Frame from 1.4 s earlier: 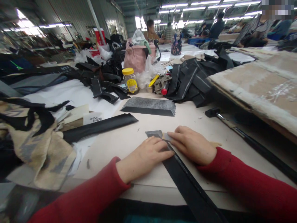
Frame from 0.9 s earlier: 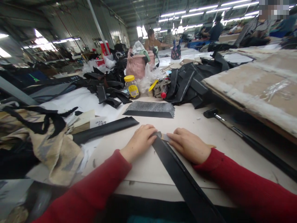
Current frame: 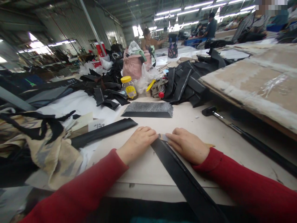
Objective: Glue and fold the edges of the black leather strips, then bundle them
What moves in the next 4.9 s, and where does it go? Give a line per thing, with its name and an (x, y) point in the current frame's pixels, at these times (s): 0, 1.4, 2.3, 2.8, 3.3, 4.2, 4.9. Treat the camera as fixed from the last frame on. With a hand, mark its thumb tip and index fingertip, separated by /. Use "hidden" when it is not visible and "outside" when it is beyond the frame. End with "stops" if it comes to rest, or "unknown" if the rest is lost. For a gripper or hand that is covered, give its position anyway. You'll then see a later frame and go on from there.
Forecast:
folded black leather strip: (182, 178) (180, 176) (180, 174) (178, 172) (179, 172) (189, 170) (180, 162)
wooden-handled blade tool: (187, 141) (178, 135) (172, 133) (175, 130) (181, 130) stops
left hand: (155, 140)/(159, 138) (152, 138)/(152, 136) (145, 142)/(147, 141) (144, 140)/(146, 141) (156, 135)/(157, 135) (155, 135)/(154, 134) (158, 135)/(152, 140)
right hand: (168, 142)/(167, 141) (163, 139)/(158, 136) (158, 140)/(153, 137) (161, 135)/(157, 130) (160, 142)/(164, 139) (159, 141)/(164, 145) (156, 140)/(162, 147)

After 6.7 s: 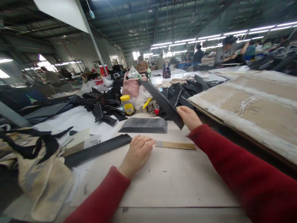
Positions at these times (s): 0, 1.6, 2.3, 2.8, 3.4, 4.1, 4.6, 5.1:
folded black leather strip: (162, 103) (174, 104) stops
wooden-handled blade tool: (174, 146) (174, 146) (174, 146) (174, 146) (182, 140) (182, 139) (180, 135) (179, 139)
wide glue-coated leather strip: hidden hidden (247, 68) (141, 167) (141, 168) (150, 169) (159, 166) (159, 166)
left hand: (150, 148)/(156, 143) (182, 154)/(184, 152) (190, 169)/(196, 170) (200, 193)/(201, 190) (183, 172)/(183, 173) unknown

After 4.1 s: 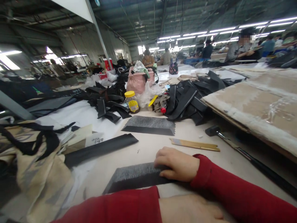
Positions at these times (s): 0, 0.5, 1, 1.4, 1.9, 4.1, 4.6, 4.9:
wide glue-coated leather strip: (155, 175) (165, 172) (165, 172) (165, 172) (165, 172) (154, 184) (164, 189) (164, 189)
narrow black insert strip: hidden hidden hidden hidden hidden (84, 106) (87, 105) (43, 100)
fanned stack of glued leather strips: (150, 126) (150, 126) (150, 126) (148, 124) (148, 124) (148, 121) (143, 125) (135, 123)
right hand: (163, 175)/(157, 168) (180, 139)/(174, 139) (179, 137)/(173, 138) (176, 138)/(168, 137) (178, 138)/(169, 135) (183, 184)/(183, 188) (169, 142)/(167, 143) (160, 134)/(162, 137)

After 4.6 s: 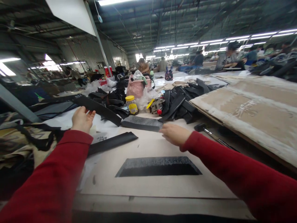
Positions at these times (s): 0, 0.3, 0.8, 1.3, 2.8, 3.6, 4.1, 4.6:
narrow black insert strip: (95, 108) (62, 103) (100, 139) (165, 200) (160, 169) (158, 169) (162, 169) (159, 169)
fanned stack of glued leather strips: (142, 123) (135, 123) (139, 131) stops
left hand: (86, 108)/(85, 108) (56, 108)/(53, 107) (95, 131)/(97, 124) (156, 218)/(160, 190) (125, 169)/(128, 156) (125, 168)/(128, 169) (138, 169)/(136, 170) (148, 136)/(150, 134)
right hand: (163, 136)/(162, 137) (157, 131)/(158, 134) (154, 129)/(151, 138) (176, 199)/(176, 207) (186, 167)/(194, 171) (188, 169)/(194, 173) (191, 170)/(189, 174) (175, 133)/(171, 133)

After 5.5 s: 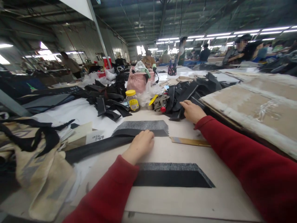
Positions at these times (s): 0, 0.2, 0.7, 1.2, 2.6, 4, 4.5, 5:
wide glue-coated leather strip: (163, 169) (163, 169) (163, 169) (166, 176) (165, 179) stops
narrow black insert strip: (163, 178) (163, 178) (157, 178) (155, 178) stops
left hand: (152, 140)/(153, 139) (157, 140)/(159, 136) (193, 183)/(201, 182) (203, 189)/(209, 187) (198, 182)/(199, 187) (194, 180)/(196, 184) (200, 190)/(208, 190) (202, 189)/(211, 187)
right hand: (185, 112)/(180, 105) (184, 134)/(179, 131) (219, 177)/(207, 171) (228, 198)/(217, 192) (229, 198)/(219, 193) (219, 197)/(209, 189) (230, 195)/(217, 187) (226, 190)/(214, 181)

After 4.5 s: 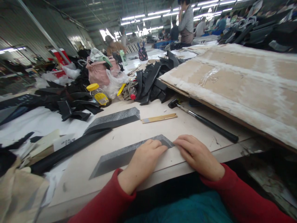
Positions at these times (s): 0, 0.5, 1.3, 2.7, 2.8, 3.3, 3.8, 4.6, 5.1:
wide glue-coated leather strip: (130, 154) (130, 154) (128, 154) (127, 152) (126, 152) (127, 154) (133, 149) (136, 146) (137, 144)
narrow black insert strip: (129, 159) (129, 159) (127, 159) (126, 156) (125, 157) (128, 158) (135, 152) (137, 149) (138, 147)
left hand: (161, 152)/(167, 150) (162, 151)/(169, 147) (161, 152)/(168, 147) (161, 146)/(163, 141) (161, 147)/(162, 141) (160, 148)/(158, 134) (154, 137)/(158, 134) (156, 138)/(160, 138) (157, 146)/(160, 145)
right hand: (180, 147)/(172, 145) (177, 145)/(172, 142) (172, 146)/(166, 145) (178, 155)/(173, 155) (179, 155)/(174, 155) (163, 140)/(167, 145) (167, 133)/(168, 136) (169, 134)/(166, 138) (170, 142)/(168, 148)

